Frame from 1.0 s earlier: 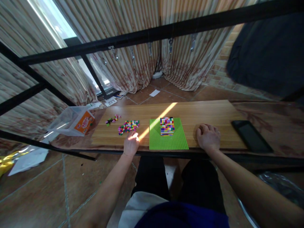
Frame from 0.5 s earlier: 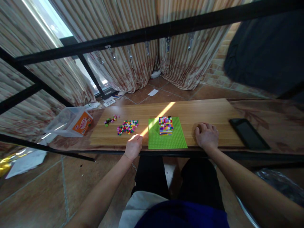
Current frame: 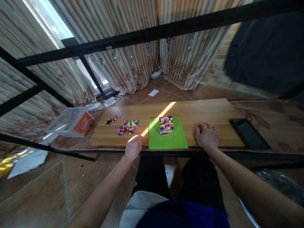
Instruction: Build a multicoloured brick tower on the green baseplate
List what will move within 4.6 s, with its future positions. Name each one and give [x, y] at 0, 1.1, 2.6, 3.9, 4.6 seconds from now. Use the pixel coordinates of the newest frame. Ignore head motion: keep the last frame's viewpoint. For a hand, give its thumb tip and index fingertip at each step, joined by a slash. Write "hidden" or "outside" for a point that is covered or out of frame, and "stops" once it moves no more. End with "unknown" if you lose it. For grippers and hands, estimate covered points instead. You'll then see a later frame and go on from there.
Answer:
small toy brick: hidden [148, 147] [168, 120] [167, 122] hidden
left hand: [140, 141]/[143, 139] [148, 147]/[148, 146] [139, 154]/[139, 153] [143, 147]/[143, 146] [165, 121]/[168, 115]
right hand: [198, 128]/[199, 126] [148, 148]/[147, 146] [169, 122]/[166, 122] [169, 125]/[165, 121] [192, 130]/[190, 128]

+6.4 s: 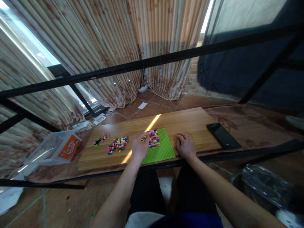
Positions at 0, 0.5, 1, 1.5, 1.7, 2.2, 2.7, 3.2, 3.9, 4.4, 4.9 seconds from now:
small toy brick: [148, 136] [147, 133] [153, 133] [153, 132] [153, 133] [153, 133] [153, 132] hidden hidden hidden hidden
small toy brick: hidden hidden hidden hidden hidden hidden hidden hidden hidden [146, 136] [152, 133]
left hand: [149, 137]/[152, 135] [147, 135]/[149, 134] [151, 136]/[155, 136] [151, 136]/[157, 135] [151, 136]/[156, 135] [152, 136]/[156, 136] [153, 137]/[156, 136] [126, 153]/[126, 149] [120, 152]/[122, 153] [146, 138]/[149, 137] [150, 137]/[155, 134]

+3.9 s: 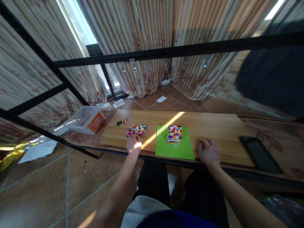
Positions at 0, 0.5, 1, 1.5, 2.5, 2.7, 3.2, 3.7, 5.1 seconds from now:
small toy brick: hidden [169, 129] [175, 128] [175, 128] [175, 127] [176, 127] hidden hidden hidden
left hand: [138, 137]/[139, 138] [169, 131]/[172, 131] [172, 131]/[177, 129] [172, 131]/[177, 128] [173, 131]/[176, 126] [173, 131]/[175, 126] [145, 136]/[147, 132] [138, 138]/[139, 136] [169, 130]/[172, 130]

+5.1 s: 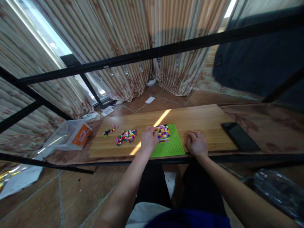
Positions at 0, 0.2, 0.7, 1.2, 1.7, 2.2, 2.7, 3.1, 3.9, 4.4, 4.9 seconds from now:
left hand: [156, 131]/[159, 130] [159, 131]/[160, 130] [159, 131]/[159, 128] [157, 130]/[158, 127] [156, 129]/[154, 126] [158, 128]/[156, 127] [159, 127]/[157, 127] [159, 128]/[157, 127] [129, 144]/[129, 142] [131, 143]/[130, 142] [141, 138]/[144, 136]

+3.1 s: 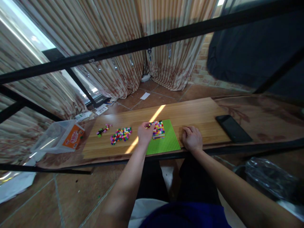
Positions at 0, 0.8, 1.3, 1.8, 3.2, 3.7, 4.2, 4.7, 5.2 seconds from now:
small toy brick: hidden hidden hidden [137, 134] [149, 126] [150, 124] stops
left hand: [154, 124]/[151, 124] [124, 143]/[124, 141] [126, 141]/[125, 141] [135, 136]/[138, 134] [150, 128]/[150, 123] [153, 124]/[150, 123] [154, 124]/[151, 123] stops

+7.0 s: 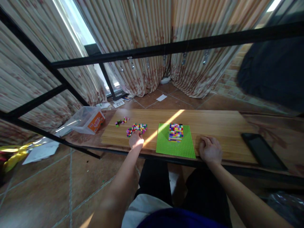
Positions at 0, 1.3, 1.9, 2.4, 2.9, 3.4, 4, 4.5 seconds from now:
left hand: [141, 136]/[142, 135] [167, 129]/[169, 122] [168, 126]/[168, 122] stops

